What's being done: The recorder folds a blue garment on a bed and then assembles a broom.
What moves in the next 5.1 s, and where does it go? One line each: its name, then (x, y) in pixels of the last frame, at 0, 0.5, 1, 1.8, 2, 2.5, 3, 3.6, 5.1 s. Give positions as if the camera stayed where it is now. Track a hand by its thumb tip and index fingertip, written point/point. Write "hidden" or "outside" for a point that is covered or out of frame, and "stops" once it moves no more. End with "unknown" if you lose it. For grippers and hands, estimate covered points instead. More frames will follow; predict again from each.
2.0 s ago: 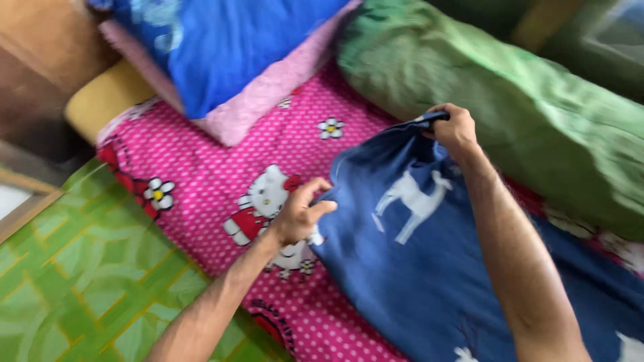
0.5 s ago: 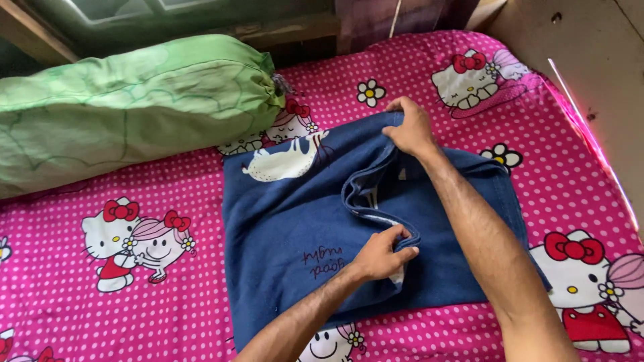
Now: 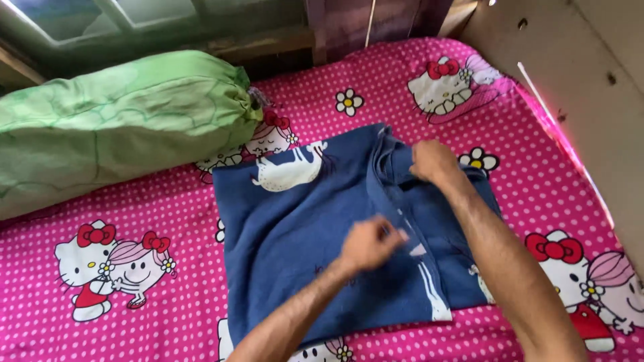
blue blanket with white deer print: (337, 233) (344, 236) (357, 229) (376, 217) (369, 220) (382, 216) (349, 181) (355, 206) outside
left hand: (404, 239)/(390, 235) (382, 181)/(366, 175) (390, 174)/(358, 164) (433, 100)/(411, 91) (446, 156)/(424, 134) (358, 342)/(370, 290) (364, 287)/(365, 255) (249, 281)/(252, 266) outside
right hand: (412, 171)/(416, 161) (416, 149)/(417, 132) (388, 190)/(400, 194) (460, 216)/(477, 211) (472, 234)/(499, 216) (474, 255)/(490, 254) (446, 245)/(470, 247) (463, 220)/(480, 192) (142, 208)/(140, 201)

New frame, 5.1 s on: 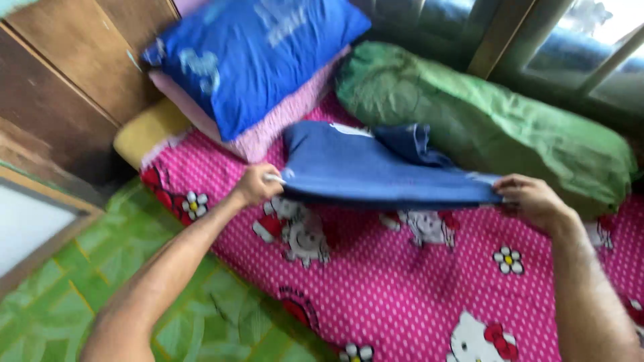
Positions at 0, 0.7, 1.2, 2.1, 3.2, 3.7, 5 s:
blue blanket with white deer print: (377, 169) (373, 199) (382, 209) (363, 168) (358, 116) (358, 157) (349, 198)
left hand: (280, 186)/(280, 180) (309, 287)/(313, 269) (295, 178)/(282, 177) (275, 162)/(265, 148) outside (273, 188)/(277, 182) (286, 203)/(284, 194)
right hand: (498, 193)/(496, 186) (499, 224)/(492, 223) (342, 258)/(349, 242) (372, 198)/(371, 195) (525, 9)/(524, 8) (462, 175)/(463, 162) (436, 213)/(431, 207)

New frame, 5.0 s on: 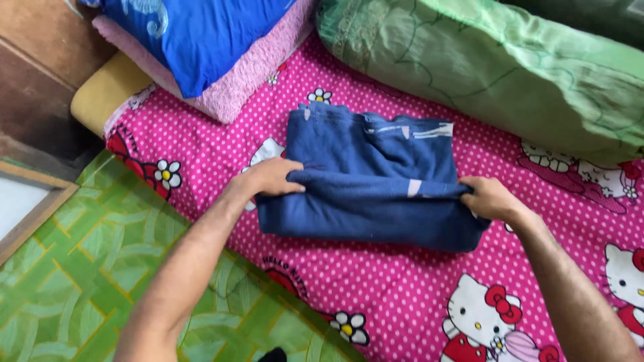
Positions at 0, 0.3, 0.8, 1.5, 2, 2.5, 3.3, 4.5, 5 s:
blue blanket with white deer print: (370, 183) (377, 172) (382, 169) (381, 167) (383, 166) (401, 159) (426, 230) (404, 195) (400, 200)
left hand: (301, 191)/(297, 180) (312, 147)/(308, 127) (356, 171)/(353, 148) (352, 169)/(349, 144) (340, 219)/(341, 180) (310, 182)/(317, 167) (356, 249)/(355, 227) (388, 194)/(380, 162) (364, 208)/(353, 175)
right hand: (465, 198)/(458, 190) (460, 156)/(462, 149) (427, 143)/(428, 119) (428, 138)/(440, 125) (376, 230)/(382, 186) (470, 173)/(462, 158) (485, 251)/(483, 235) (421, 180)/(431, 157) (444, 185)/(460, 159)

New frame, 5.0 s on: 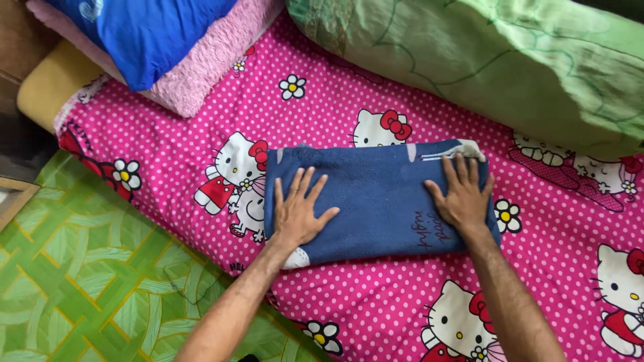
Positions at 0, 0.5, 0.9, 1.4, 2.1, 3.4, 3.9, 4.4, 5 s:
blue blanket with white deer print: (377, 203) (381, 209) (379, 216) (382, 205) (387, 136) (329, 139) (337, 140) (335, 170) (335, 170)
left hand: (337, 213)/(325, 176) (387, 214)/(382, 183) (395, 214)/(390, 176) (392, 280)/(398, 224) (299, 76)/(303, 63) (383, 236)/(387, 198) (383, 259)/(389, 227) (248, 232)/(239, 211) (158, 270)/(164, 270)
right hand: (426, 185)/(444, 156) (397, 200)/(408, 171) (427, 178)/(444, 155) (470, 196)/(492, 199) (485, 160)/(476, 156) (467, 238)/(475, 218) (421, 232)/(423, 221) (250, 266)/(255, 242) (188, 260)/(188, 246)

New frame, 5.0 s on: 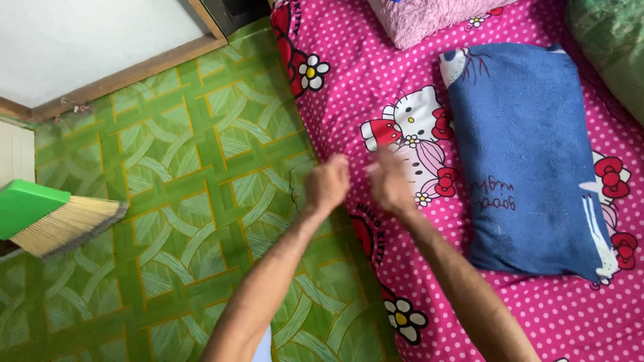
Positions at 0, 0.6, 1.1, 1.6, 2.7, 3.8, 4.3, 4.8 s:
blue blanket with white deer print: (528, 161) (528, 161) (528, 161) (551, 141) (564, 139) (562, 216) (573, 192) (536, 154)
left hand: (345, 163)/(345, 165) (368, 151)/(369, 147) (565, 266)/(565, 217) (566, 237)/(570, 226) (551, 263)/(550, 266) (551, 311)/(572, 307) (548, 213)/(556, 201) (500, 106)/(475, 108)
right hand: (374, 167)/(376, 154) (406, 177)/(415, 153) outside outside outside outside outside (639, 117)/outside

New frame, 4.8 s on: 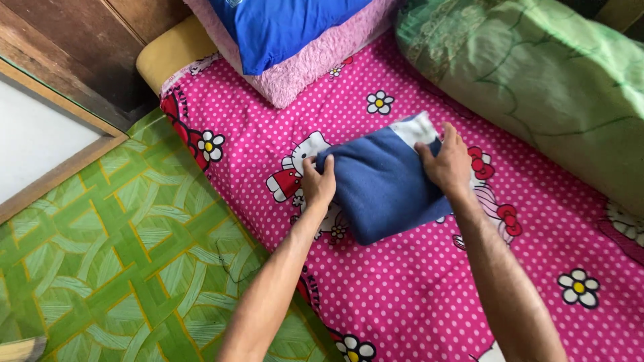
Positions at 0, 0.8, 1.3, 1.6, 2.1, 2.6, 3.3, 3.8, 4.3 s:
blue blanket with white deer print: (387, 181) (393, 192) (395, 201) (406, 225) (403, 237) (401, 230) (402, 240) (407, 236) (408, 240)
left hand: (331, 155)/(320, 159) (377, 192)/(367, 150) (378, 199)/(338, 177) (387, 228)/(373, 233) (423, 257)/(414, 214) (406, 252)/(394, 211) (424, 233)/(427, 205) (393, 210)/(369, 181) (372, 247)/(358, 230)
right hand: (418, 144)/(445, 123) (382, 159)/(400, 136) (439, 212)/(474, 204) (421, 235)/(461, 214) (412, 258)/(429, 223) (409, 270)/(416, 239) (429, 225)/(440, 202) (425, 221)/(452, 215) (430, 252)/(434, 217)

